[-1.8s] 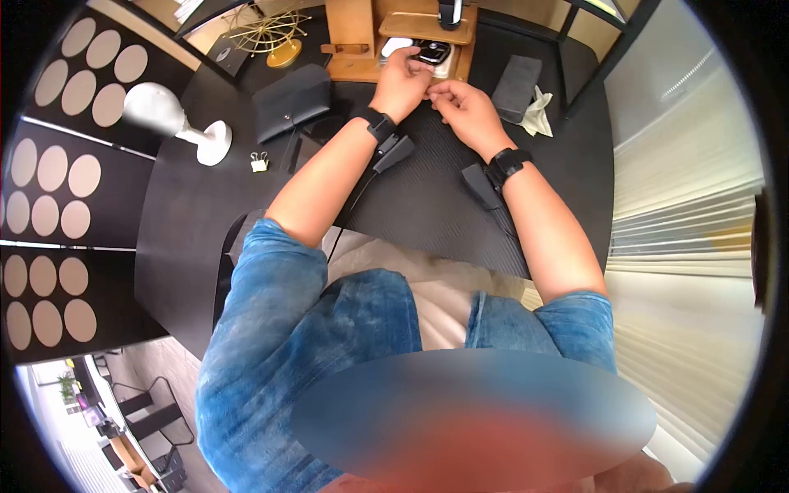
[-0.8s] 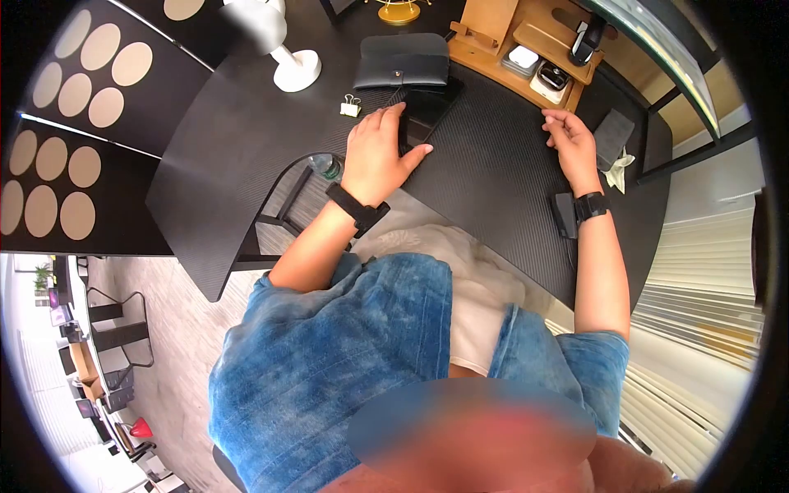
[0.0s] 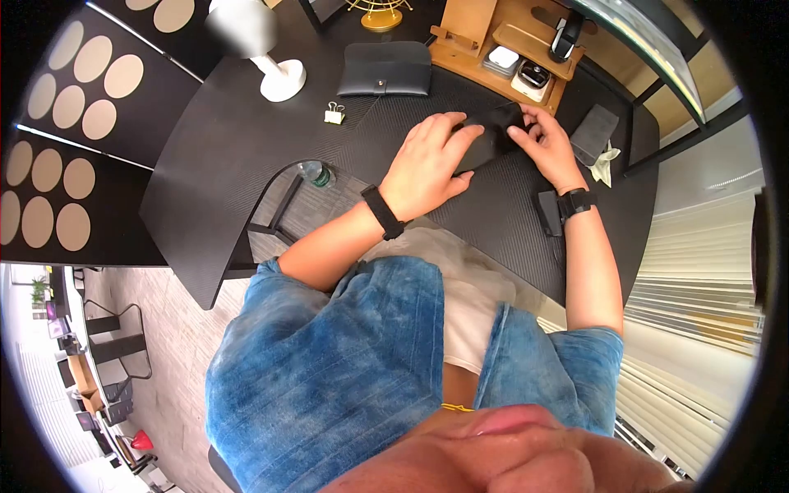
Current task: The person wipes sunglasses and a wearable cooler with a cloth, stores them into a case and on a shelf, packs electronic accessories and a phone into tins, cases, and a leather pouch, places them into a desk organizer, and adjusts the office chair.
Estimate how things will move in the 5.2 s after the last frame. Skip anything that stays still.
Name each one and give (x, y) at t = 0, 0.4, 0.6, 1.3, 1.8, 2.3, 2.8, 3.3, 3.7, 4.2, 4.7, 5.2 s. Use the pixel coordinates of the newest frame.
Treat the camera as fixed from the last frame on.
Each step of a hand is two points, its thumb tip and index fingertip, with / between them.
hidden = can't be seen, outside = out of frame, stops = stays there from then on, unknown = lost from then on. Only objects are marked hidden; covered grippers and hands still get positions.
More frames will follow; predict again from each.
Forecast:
black smartphone: (486, 136) (497, 131) (496, 128) (495, 134) (498, 142) (509, 125) (505, 125) (511, 154) (505, 164) hidden hidden hidden
black leather pouch: (386, 69) (386, 69) (389, 66) (475, 94) (493, 97) (427, 70) (444, 98) (474, 141) (473, 150) (477, 158) (478, 153) (471, 138)
left hand: (469, 175)/(478, 129) (443, 142)/(443, 100) (401, 105)/(402, 72) (447, 86)/(455, 78) (474, 103)/(467, 74) (414, 81)/(391, 45) (437, 99)/(421, 65) (470, 129)/(481, 128) (466, 132)/(477, 135) (469, 143)/(477, 141) (464, 140)/(468, 129) (451, 129)/(461, 114)
right hand: (511, 130)/(519, 112) (530, 118)/(529, 115) (530, 115)/(527, 112) (538, 112)/(531, 113) (532, 115)/(529, 112) (551, 109)/(542, 106) (549, 109)/(542, 107) (533, 113)/(534, 106) (522, 125)/(518, 109) (535, 114)/(523, 113) (519, 125)/(515, 115) (524, 120)/(529, 95)

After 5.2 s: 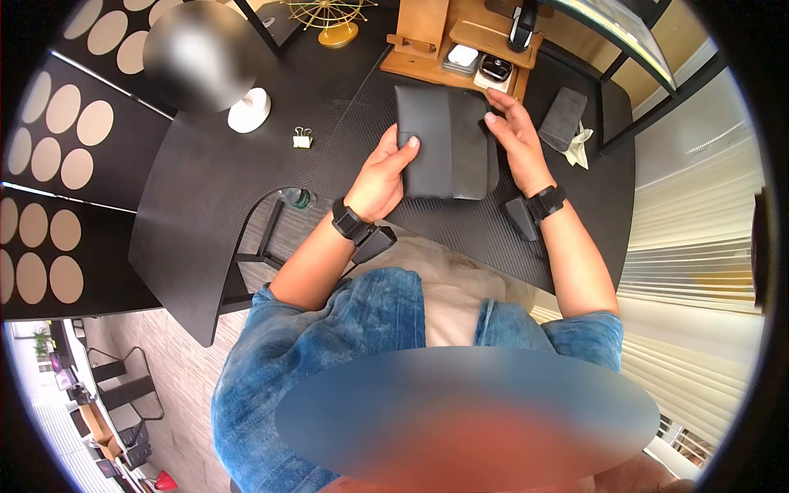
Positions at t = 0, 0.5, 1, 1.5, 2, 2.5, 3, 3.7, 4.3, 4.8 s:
black leather pouch: (440, 143) (442, 145) (428, 137) (424, 139) (433, 143) (429, 149) (440, 156) (434, 150) (424, 130) (406, 19)
left hand: (417, 138)/(425, 122) (424, 146)/(436, 132) (409, 139)/(418, 125) (423, 150)/(420, 125) (435, 157)/(430, 128) (427, 152)/(422, 128) (439, 167)/(433, 136) (415, 143)/(427, 128) (410, 132)/(416, 123) (398, 9)/(401, 5)
right hand: (489, 117)/(492, 91) (474, 123)/(480, 92) (455, 144)/(460, 118) (461, 145)/(457, 119) (441, 160)/(451, 132) (477, 154)/(449, 130) (444, 157)/(445, 151) (448, 141)/(466, 127) (451, 151)/(446, 139) (457, 144)/(449, 131)

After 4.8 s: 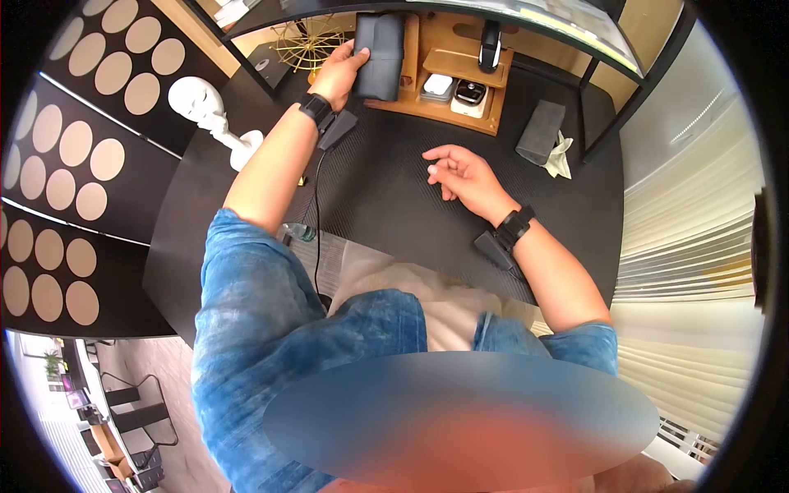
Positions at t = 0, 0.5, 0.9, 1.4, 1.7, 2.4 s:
black leather pouch: (378, 57) (401, 45) stops
left hand: (369, 49)/(373, 43) (388, 31)/(384, 30) (382, 32)/(379, 31) (380, 36)/(360, 35) (404, 112)/(391, 89) (384, 209)/(390, 204)

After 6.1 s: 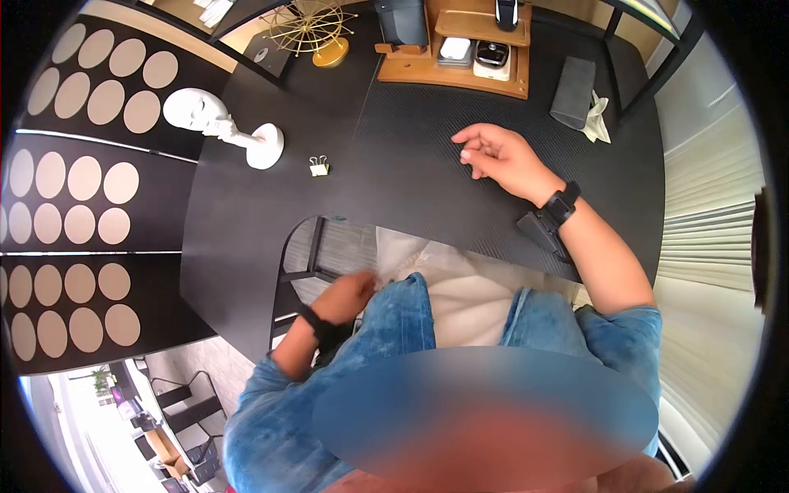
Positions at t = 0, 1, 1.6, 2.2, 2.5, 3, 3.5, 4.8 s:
left hand: (376, 291)/(377, 284) (403, 230)/(401, 223) (400, 244)/(397, 236) (400, 250)/(398, 242) (396, 248)/(395, 241) (398, 247)/(397, 236) (395, 245)/(395, 241) (376, 301)/(376, 295)

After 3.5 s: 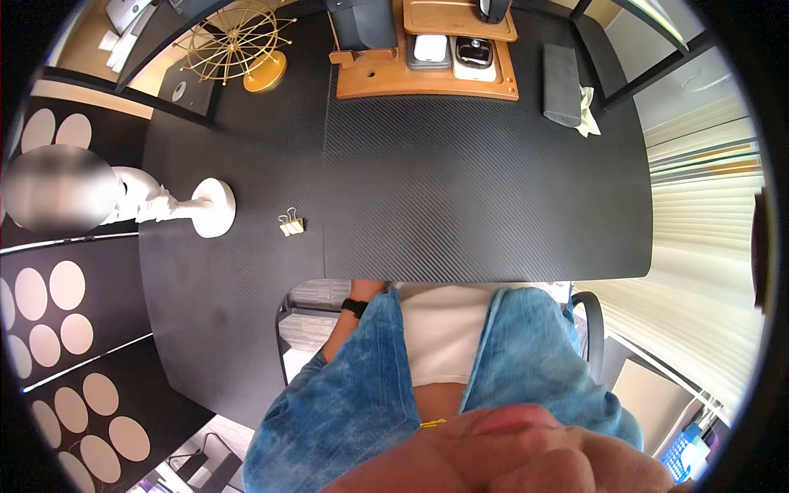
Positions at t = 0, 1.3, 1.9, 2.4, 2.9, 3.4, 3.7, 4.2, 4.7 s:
left hand: (385, 276)/(383, 270) (390, 345)/(385, 337) (379, 355)/(372, 343) (369, 334)/(362, 316) (462, 263)/(459, 259) (455, 245)/(461, 240) (438, 226)/(442, 223) (437, 213)/(436, 220) (467, 239)/(461, 240)

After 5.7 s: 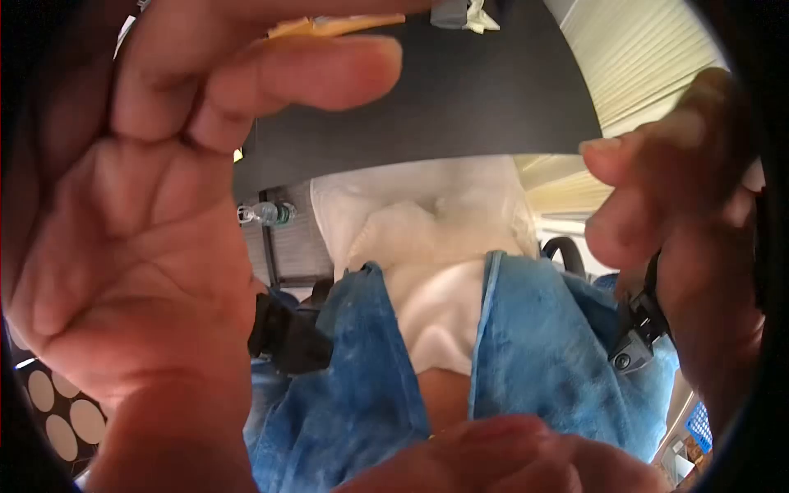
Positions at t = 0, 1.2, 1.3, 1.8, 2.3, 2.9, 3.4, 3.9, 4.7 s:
right hand: (659, 233)/(639, 95) (645, 243)/(599, 57) (654, 273)/(619, 87) (629, 242)/(628, 121) (523, 206)/(529, 188) (491, 247)/(480, 238) (549, 195)/(537, 186) (575, 296)/(575, 302) (584, 298)/(587, 299)

